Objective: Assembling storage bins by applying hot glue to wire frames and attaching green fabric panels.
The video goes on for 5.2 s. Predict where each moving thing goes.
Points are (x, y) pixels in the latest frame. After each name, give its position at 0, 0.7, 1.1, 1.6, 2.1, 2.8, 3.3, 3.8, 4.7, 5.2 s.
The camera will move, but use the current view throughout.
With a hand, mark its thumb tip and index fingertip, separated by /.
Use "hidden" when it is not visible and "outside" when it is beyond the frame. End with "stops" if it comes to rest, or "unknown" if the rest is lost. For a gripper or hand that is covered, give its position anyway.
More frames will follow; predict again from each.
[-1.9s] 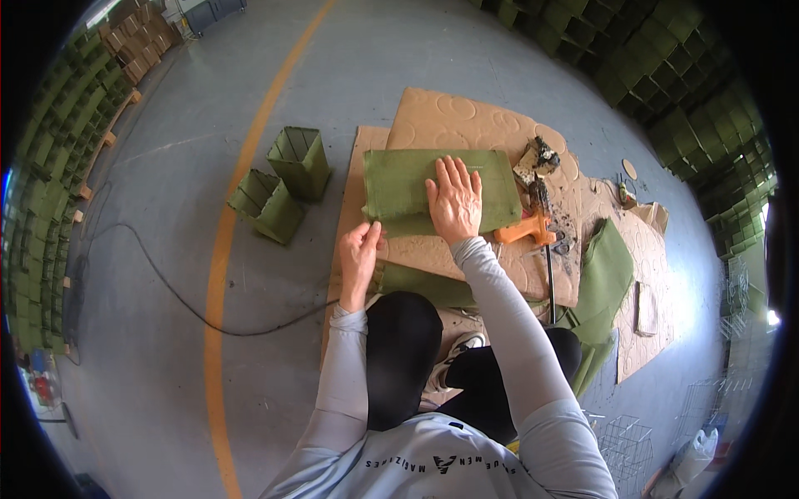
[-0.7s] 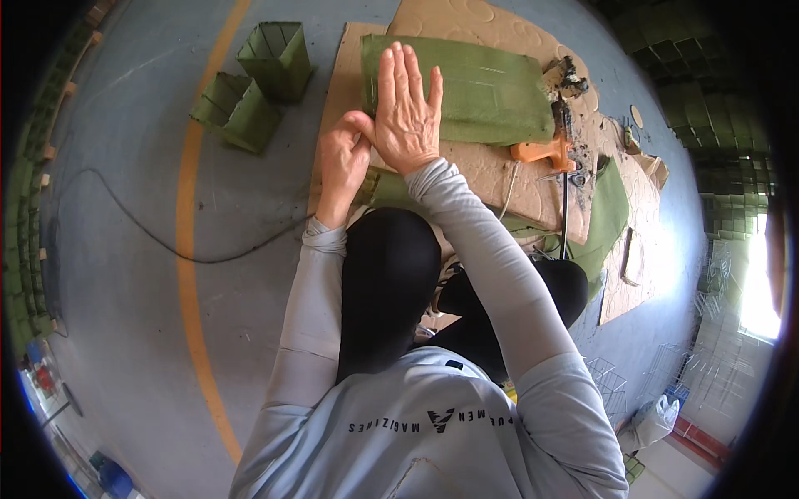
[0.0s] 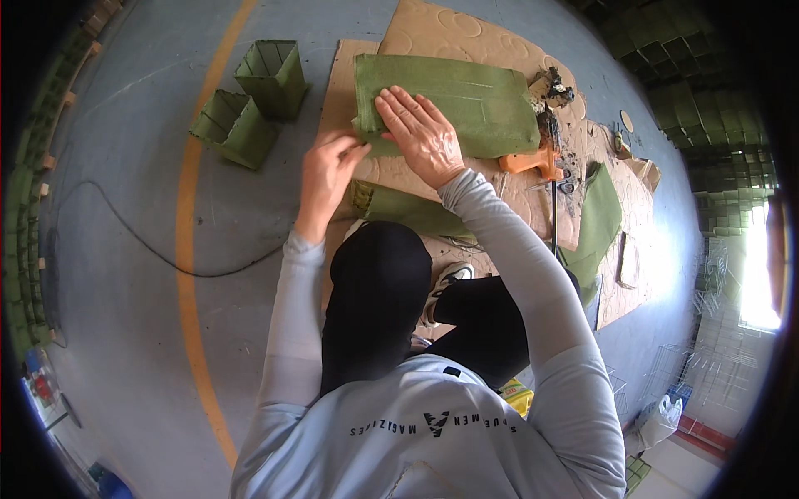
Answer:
left hand: (361, 144)/(356, 144) (371, 138)/(391, 105) (370, 137)/(387, 107) (404, 138)/(405, 79) (399, 140)/(418, 89) (435, 147)/(447, 86) (438, 143)/(449, 89) (434, 138)/(446, 90) (436, 153)/(455, 94) (422, 136)/(431, 87)
right hand: (383, 135)/(381, 98) (427, 139)/(430, 97) (384, 141)/(402, 82) (387, 137)/(405, 83) (461, 146)/(474, 100) (461, 147)/(481, 101) (457, 149)/(483, 97) (434, 142)/(466, 90) (438, 138)/(453, 94) (475, 136)/(494, 96)

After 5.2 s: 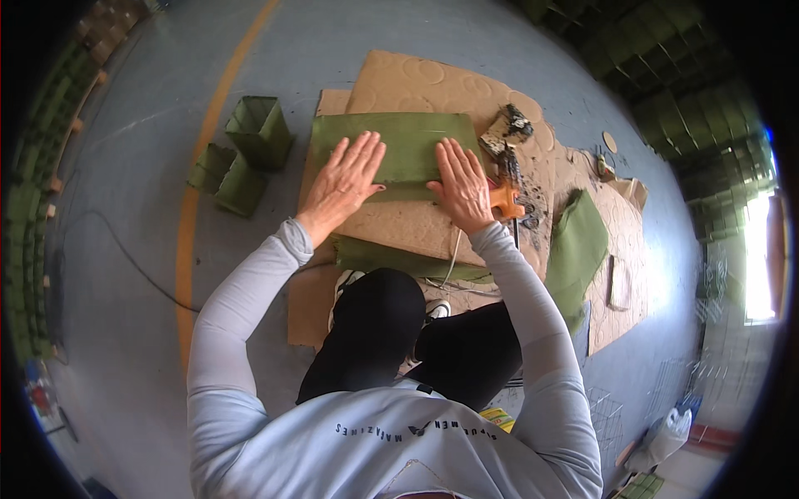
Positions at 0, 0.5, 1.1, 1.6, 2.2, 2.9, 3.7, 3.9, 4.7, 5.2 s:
green fabric-covered wire bin: (397, 155) (399, 151) (374, 131) (391, 147) (408, 151) (370, 175) (326, 178) (342, 172) (400, 152) (400, 150)
left hand: (378, 189)/(381, 144) (338, 216)/(303, 194) (356, 173)/(347, 169) (392, 196)/(379, 196) (331, 193)/(336, 185) (281, 206)/(284, 202) (212, 205)/(223, 198) (223, 194)/(230, 188) (368, 97)/(357, 93) (438, 164)/(422, 154)
right hand: (428, 184)/(443, 144) (469, 162)/(488, 138) (479, 152)/(463, 153) (472, 178)/(451, 172) (503, 151)/(489, 145) (450, 186)/(447, 175) (359, 227)/(368, 219) (386, 211)/(392, 204) (453, 216)/(448, 217) (442, 208)/(432, 211)

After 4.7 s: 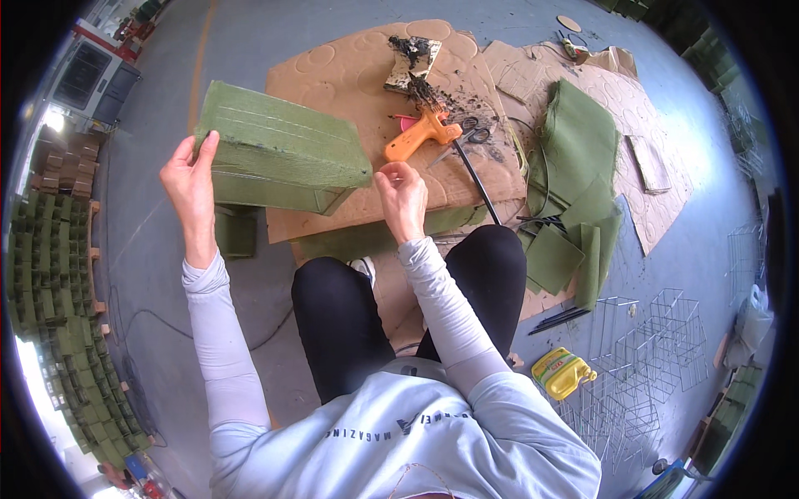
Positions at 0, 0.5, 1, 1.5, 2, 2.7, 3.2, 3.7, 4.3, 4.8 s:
green fabric-covered wire bin: (280, 150) (288, 146) (277, 136) (268, 123) (289, 161) (290, 162) (297, 160) (297, 163) (297, 161) (285, 166)
left hand: (213, 134)/(212, 133) (284, 145)/(270, 146) (309, 137)/(292, 134) (293, 146)/(280, 141) (229, 202)/(230, 195) (303, 187)/(272, 157) (311, 194)/(282, 159) (331, 181)/(303, 145) (303, 195)/(275, 165) (253, 207)/(259, 210)
right hand: (382, 173)/(381, 176) (381, 169)/(379, 176) (361, 166)/(358, 178) (348, 161)/(348, 166) (363, 121)/(374, 120) (307, 187)/(283, 149) (319, 193)/(298, 151) (339, 173)/(319, 131) (305, 193)/(286, 154) (375, 140)/(380, 121)

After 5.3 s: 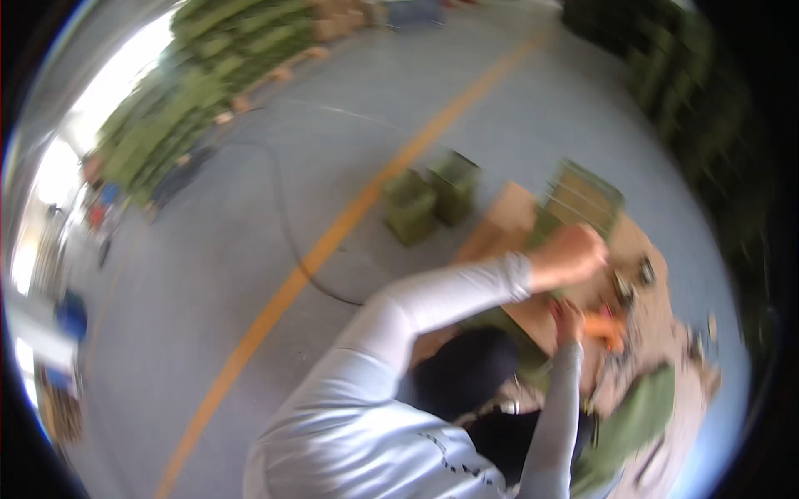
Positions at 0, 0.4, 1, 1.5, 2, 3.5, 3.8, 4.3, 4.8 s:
green fabric-covered wire bin: (572, 225) (545, 217) (568, 237) (559, 238) (568, 233) (566, 309) (561, 317) stops
orange hot glue gun: (604, 324) (604, 324) (607, 321) (615, 319) (639, 319) (623, 407) (586, 416) (542, 415) (535, 415)
left hand: (600, 258)/(590, 255) (577, 252)/(563, 245) (585, 285)/(572, 274) (580, 281)/(573, 274) (583, 279)/(578, 275) (570, 256)/(573, 248) (566, 268)/(571, 260) (558, 269)/(564, 262) (557, 271)/(562, 263)
right hand: (559, 295)/(556, 291) (536, 293)/(536, 291) (594, 315)/(592, 329) (602, 306)/(600, 310) (597, 318)/(621, 290) (601, 436)/(604, 404) (554, 450)/(571, 408) (504, 445)/(518, 421) (498, 440)/(513, 423)

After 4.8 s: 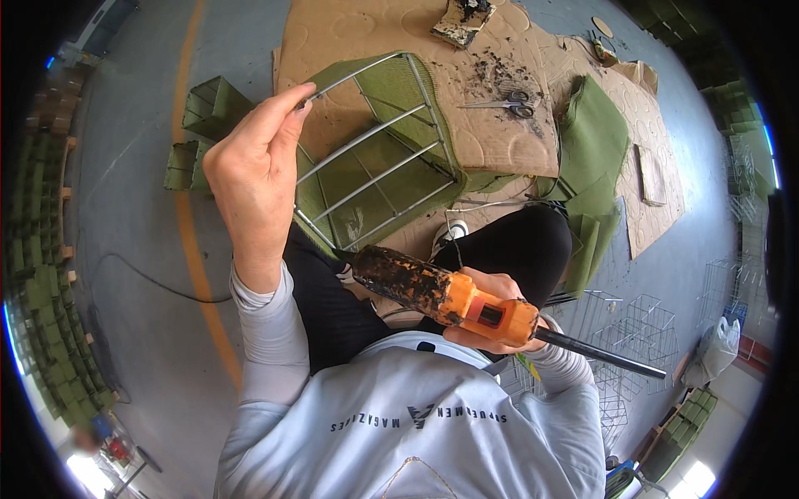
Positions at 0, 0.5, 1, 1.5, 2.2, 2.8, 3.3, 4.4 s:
orange hot glue gun: (452, 296) (447, 289) (442, 277) (435, 261) (454, 284) (463, 293) (497, 281) (488, 290)
right hand: (444, 336)/(446, 302) (438, 330)/(438, 294) (430, 320)/(430, 283) (419, 309)/(421, 267) (441, 327)/(448, 295) (455, 334)/(453, 298) (472, 327)/(471, 292) (469, 328)/(469, 306)

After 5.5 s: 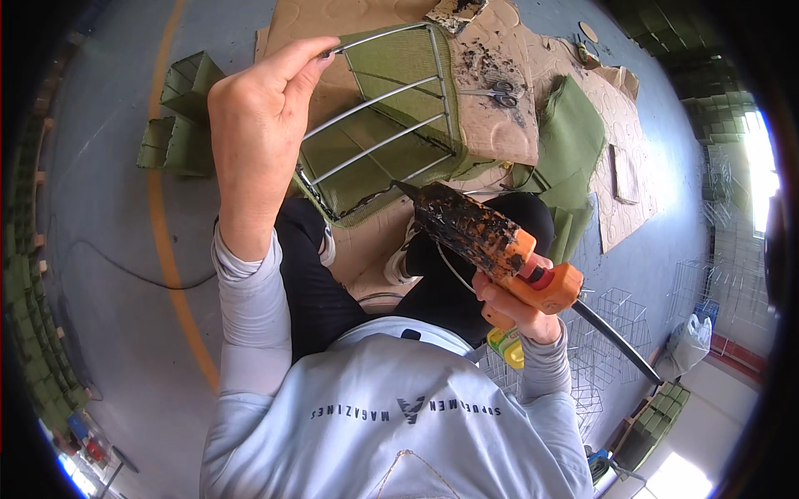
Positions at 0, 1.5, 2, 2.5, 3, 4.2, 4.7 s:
green fabric-covered wire bin: (377, 125) (382, 124) (383, 122) (407, 117) (415, 106) (409, 95) (411, 100)
orange hot glue gun: (506, 249) (535, 236) (525, 241) (541, 232) (547, 216) (554, 195) (556, 183)
left hand: (328, 56)/(329, 39) (332, 59)/(332, 43) (330, 53)/(335, 33) (369, 39)/(369, 27) (407, 14)/(406, 5) (398, 6)/outside (404, 9)/(405, 2)
right hand: (482, 291)/(487, 278) (506, 272)/(511, 258) (499, 279)/(507, 266) (510, 262)/(516, 248) (517, 245)/(521, 232) (523, 229)/(529, 205) (522, 220)/(531, 193)

